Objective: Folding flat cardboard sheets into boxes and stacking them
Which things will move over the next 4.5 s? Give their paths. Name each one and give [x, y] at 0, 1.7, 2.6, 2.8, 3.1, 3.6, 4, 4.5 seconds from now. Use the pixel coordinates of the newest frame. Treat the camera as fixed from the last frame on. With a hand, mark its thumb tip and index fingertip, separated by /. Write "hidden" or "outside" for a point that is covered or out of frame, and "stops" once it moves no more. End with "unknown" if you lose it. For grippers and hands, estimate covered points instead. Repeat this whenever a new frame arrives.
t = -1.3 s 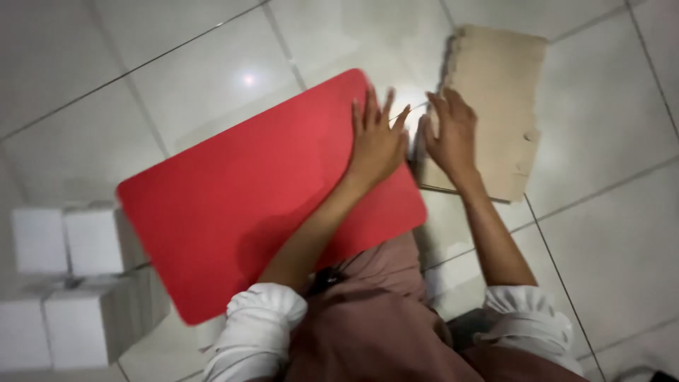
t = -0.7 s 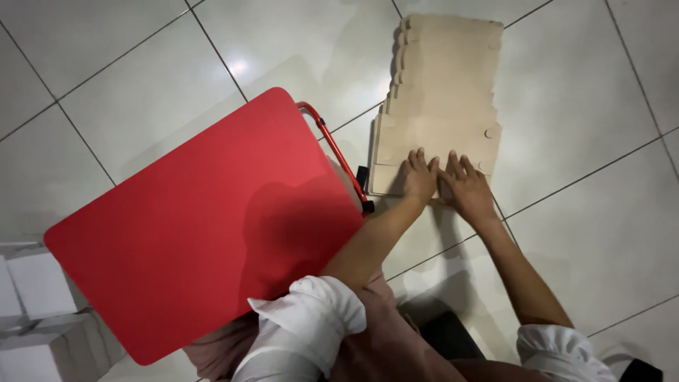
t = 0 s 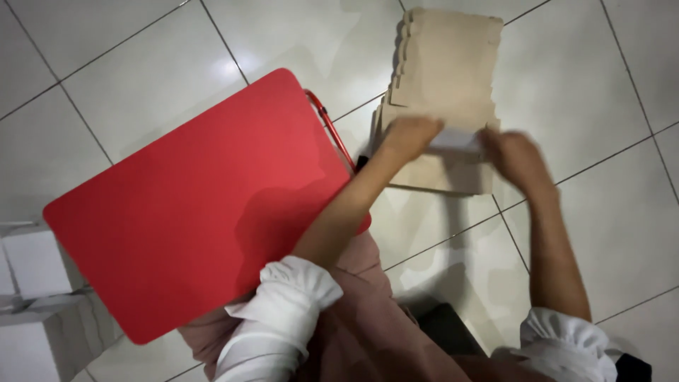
die-cut cardboard box sheet, brown with a white side: [446, 87] [414, 27] [231, 160] [230, 156] [227, 159] [226, 162] [219, 164] [208, 144]
left hand: [426, 131]/[435, 128] [315, 28]/[318, 4] [247, 216]/[226, 199] [282, 201]/[273, 171] [211, 220]/[177, 200] [223, 221]/[191, 201] [243, 251]/[195, 229] [208, 251]/[226, 245]
right hand: [486, 150]/[482, 140] [477, 56]/[476, 73] [313, 190]/[326, 153] [282, 200]/[267, 176] [336, 168]/[338, 135] [311, 184]/[318, 151] [317, 203]/[316, 168] [337, 182]/[327, 189]

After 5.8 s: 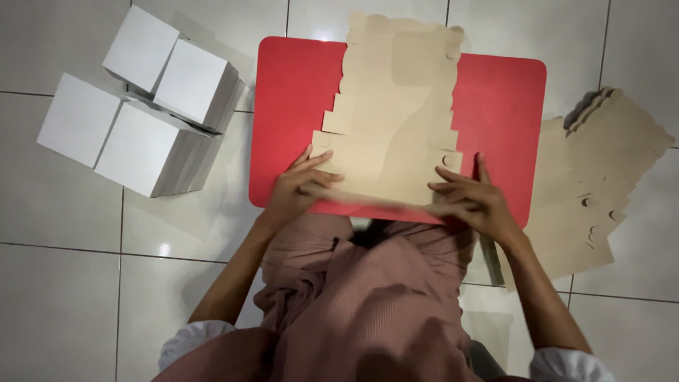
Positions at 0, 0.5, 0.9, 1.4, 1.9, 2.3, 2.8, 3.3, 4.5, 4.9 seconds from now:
die-cut cardboard box sheet, brown with a white side: [395, 121] [394, 107] [393, 98] [398, 101] [399, 101] [406, 104] [414, 96] [400, 144] [404, 110] [402, 111]
left hand: [335, 197]/[329, 190] [334, 116]/[320, 109] [340, 87]/[315, 57] [343, 116]/[329, 83] [349, 115]/[314, 86] [355, 112]/[328, 79] [351, 121]/[308, 57] [297, 177]/[308, 158] [422, 200]/[408, 142] [423, 225]/[406, 147]
right hand: [439, 211]/[444, 206] [477, 114]/[477, 121] [442, 81]/[487, 67] [448, 127]/[472, 101] [446, 111]/[480, 89] [449, 94]/[468, 70] [549, 87]/[561, 58] [445, 198]/[482, 187] [418, 174]/[422, 140] [393, 183]/[416, 139]

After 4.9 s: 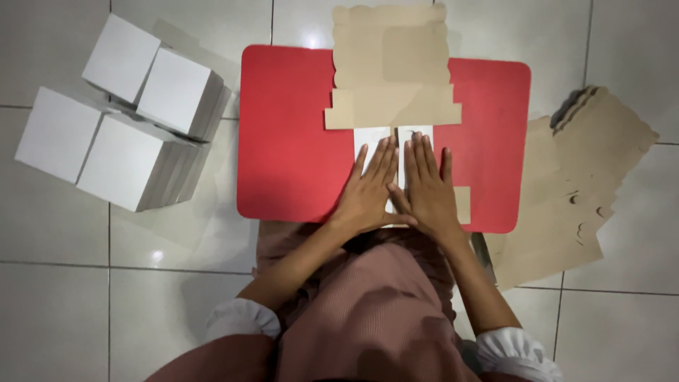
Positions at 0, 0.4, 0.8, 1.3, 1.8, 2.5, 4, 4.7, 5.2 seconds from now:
die-cut cardboard box sheet, brown with a white side: [393, 115] [394, 117] [379, 124] [381, 115] [385, 122] [400, 127] [389, 161] [389, 164] [380, 169]
left hand: [416, 228]/[397, 150] [363, 186]/[364, 149] [307, 184]/[313, 152] [320, 42]/[305, 24] [353, 53]/[361, 35] [393, 118]/[397, 71] [369, 182]/[380, 146] [352, 180]/[380, 129] [366, 104]/[369, 86]
right hand: [385, 187]/[407, 142] [452, 169]/[493, 140] [462, 176]/[443, 155] [463, 53]/[481, 37] [457, 53]/[465, 42] [393, 108]/[403, 69] [406, 183]/[409, 139] [426, 187]/[407, 127] [445, 122]/[440, 98]

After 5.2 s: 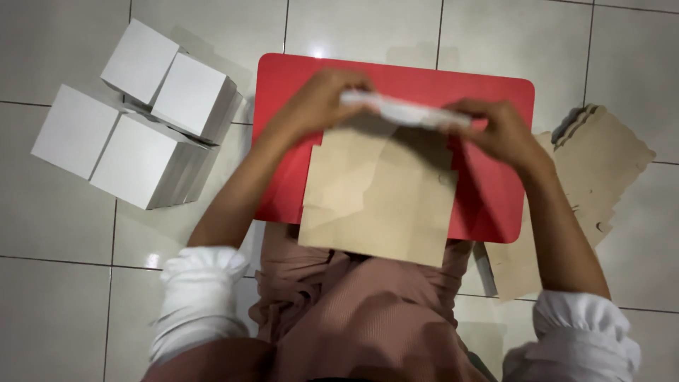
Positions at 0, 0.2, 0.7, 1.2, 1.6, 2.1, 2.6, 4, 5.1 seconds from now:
die-cut cardboard box sheet, brown with a white side: [382, 175] [381, 172] [380, 179] [383, 177] [414, 98] [380, 120] [372, 133] [364, 128] [375, 148]
left hand: [370, 112]/[374, 95] [372, 75]/[368, 67] [378, 109]/[367, 70] [368, 81]/[372, 74] [384, 5]/outside [424, 154]/[385, 120] [415, 149]/[406, 120] [420, 160]/[419, 148] [320, 196]/[329, 117]
right hand: [445, 131]/[440, 108] [440, 89]/[445, 79] [409, 108]/[431, 78] [433, 103]/[472, 68] [513, 54]/[519, 40] [443, 136]/[451, 134] [437, 151]/[441, 154] [422, 154]/[425, 156] [443, 139]/[452, 136]

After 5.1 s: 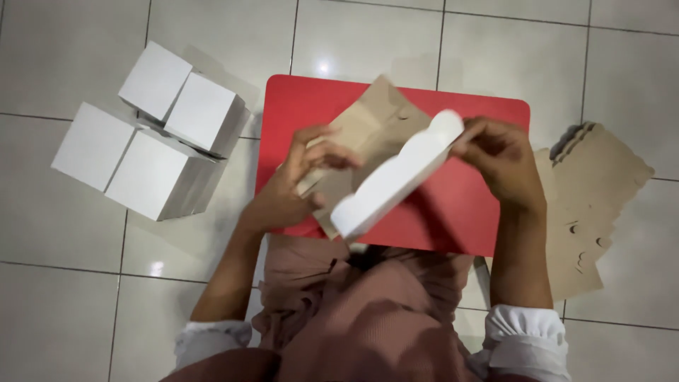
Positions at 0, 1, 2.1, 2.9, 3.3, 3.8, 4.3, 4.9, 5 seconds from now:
die-cut cardboard box sheet, brown with a white side: [380, 157] [366, 136] [370, 128] [368, 125] [347, 154] [333, 153] [334, 137] [339, 134] [340, 134]
left hand: [326, 207]/[336, 129] [404, 204]/[415, 165] [355, 209]/[366, 183] [387, 174]/[391, 165] [378, 214]/[383, 194] [378, 197]/[375, 191] [366, 182]/[367, 176] [375, 178]/[373, 171] [376, 180]/[375, 173]
right hand: [448, 151]/[456, 148] [432, 172]/[434, 172] [353, 241]/[355, 231] [461, 96]/[466, 103] [393, 191]/[411, 199] [404, 195]/[414, 192] [391, 188]/[397, 188] [394, 182]/[393, 183] [393, 179]/[390, 181]

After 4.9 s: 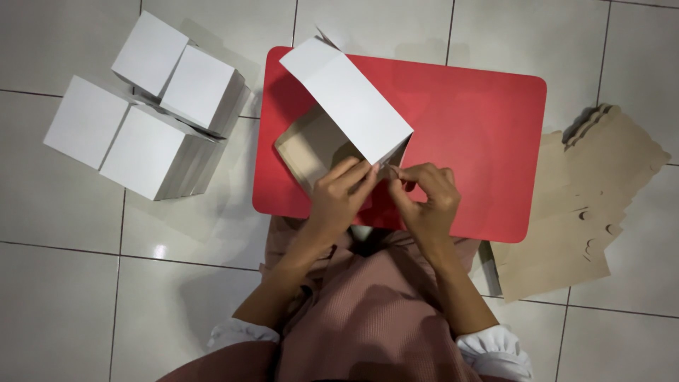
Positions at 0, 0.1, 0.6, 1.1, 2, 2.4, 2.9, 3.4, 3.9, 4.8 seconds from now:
die-cut cardboard box sheet, brown with a white side: [342, 121] [342, 121] [352, 121] [352, 121] [344, 127] [350, 126] [353, 131] [355, 138] [345, 144] [341, 138]
left hand: [378, 168]/[376, 160] [379, 169]/[379, 162] [384, 171]/[383, 162] [391, 179]/[387, 161] [390, 174]/[400, 148] [404, 180]/[410, 151] [398, 180]/[396, 157] [388, 199]/[394, 167] [375, 195]/[376, 183] [392, 172]/[388, 164]
right hand: [398, 171]/[397, 172] [397, 169]/[394, 171] [404, 172]/[401, 175] [399, 173]/[401, 165] [400, 166]/[408, 162] [412, 160]/[413, 161] [399, 168]/[408, 162] [400, 176]/[455, 145] [384, 189]/[428, 150] [405, 165]/[405, 163]

